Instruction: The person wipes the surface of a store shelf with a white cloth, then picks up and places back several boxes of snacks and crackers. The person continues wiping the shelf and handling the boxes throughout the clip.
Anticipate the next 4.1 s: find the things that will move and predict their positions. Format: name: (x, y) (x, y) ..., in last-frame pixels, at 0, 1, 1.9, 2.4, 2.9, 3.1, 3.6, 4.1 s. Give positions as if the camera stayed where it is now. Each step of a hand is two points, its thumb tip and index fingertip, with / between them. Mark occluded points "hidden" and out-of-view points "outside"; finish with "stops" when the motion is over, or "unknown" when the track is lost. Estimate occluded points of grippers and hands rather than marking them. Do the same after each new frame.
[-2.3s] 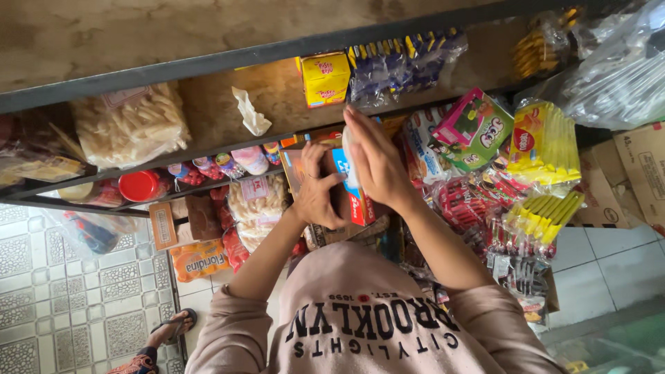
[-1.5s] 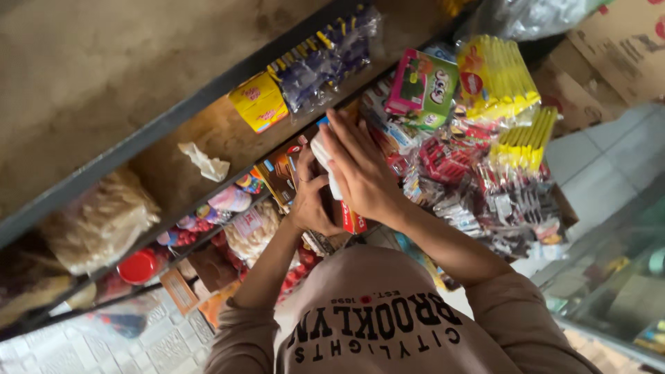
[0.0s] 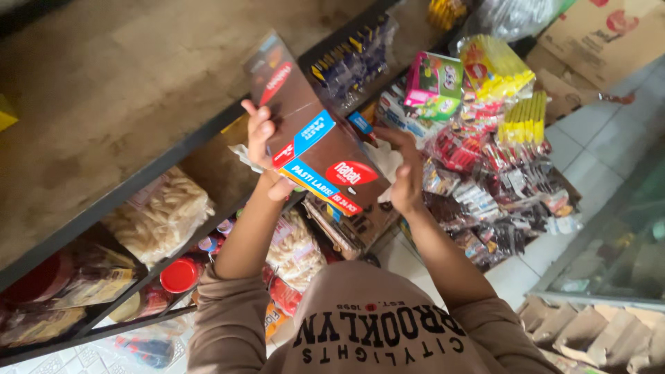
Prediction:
brown Nabati wafer box: (315, 135) (102, 51) outside outside outside outside outside hidden
white wiping cloth: (384, 164) (246, 80) (75, 140) hidden hidden hidden (222, 89) (331, 109)
left hand: (278, 179)/(269, 127) (189, 6)/(58, 41) (49, 166)/outside (31, 185)/outside (26, 170)/outside (50, 147)/outside (208, 96)/(194, 88) (319, 127)/(318, 111)
right hand: (403, 166)/(383, 131) (230, 75)/(217, 46) (80, 143)/(37, 121) (81, 157)/outside (82, 149)/(3, 129) (73, 141)/(12, 118) (231, 89)/(203, 73) (334, 114)/(328, 96)

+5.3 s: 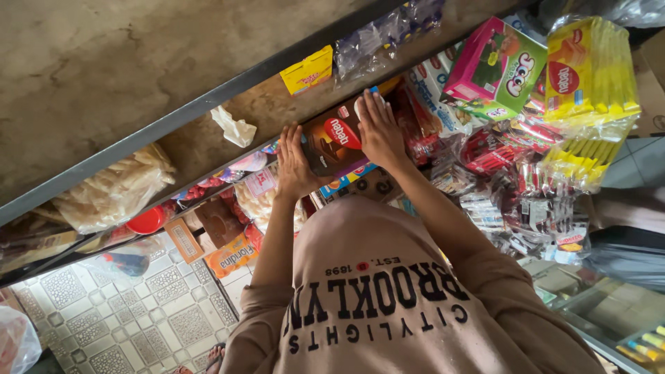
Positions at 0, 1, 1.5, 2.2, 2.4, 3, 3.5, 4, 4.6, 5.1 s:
white wiping cloth: (362, 106) (367, 101) (362, 115) (355, 133) (312, 161) (331, 112) (356, 140) (302, 140) (383, 115) (418, 134)
left hand: (335, 179)/(296, 126) (331, 175)/(289, 125) (329, 176)/(294, 129) (332, 178)/(292, 124) (329, 180)/(293, 128) (328, 177)/(289, 128) (329, 178)/(289, 127) (330, 173)/(290, 127) (339, 173)/(298, 118) (391, 153)/(381, 92)
right hand: (361, 124)/(363, 97) (365, 119)/(366, 95) (315, 167)/(300, 146) (362, 149)/(360, 127) (327, 173)/(313, 155) (337, 126)/(334, 105) (365, 156)/(361, 133) (312, 152)/(302, 135) (391, 131)/(388, 110) (419, 138)/(423, 112)

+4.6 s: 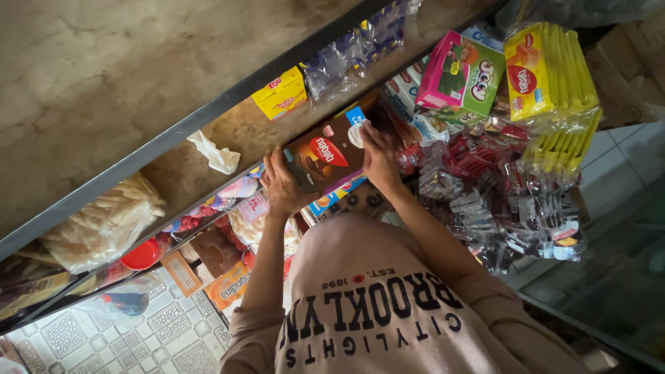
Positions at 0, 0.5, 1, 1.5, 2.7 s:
brown Nabati wafer box: (327, 152) (330, 153) (367, 124) (360, 153) (354, 147)
white wiping cloth: (357, 134) (394, 147) (436, 124) (357, 145) (352, 164)
left hand: (322, 195)/(276, 146) (370, 169)/(351, 113) (378, 164)/(341, 92) (366, 189)/(340, 119) (364, 190)/(324, 122)
right hand: (368, 148)/(361, 129) (396, 151)/(396, 126) (443, 129)/(437, 105) (368, 160)/(354, 141) (356, 182)/(342, 169)

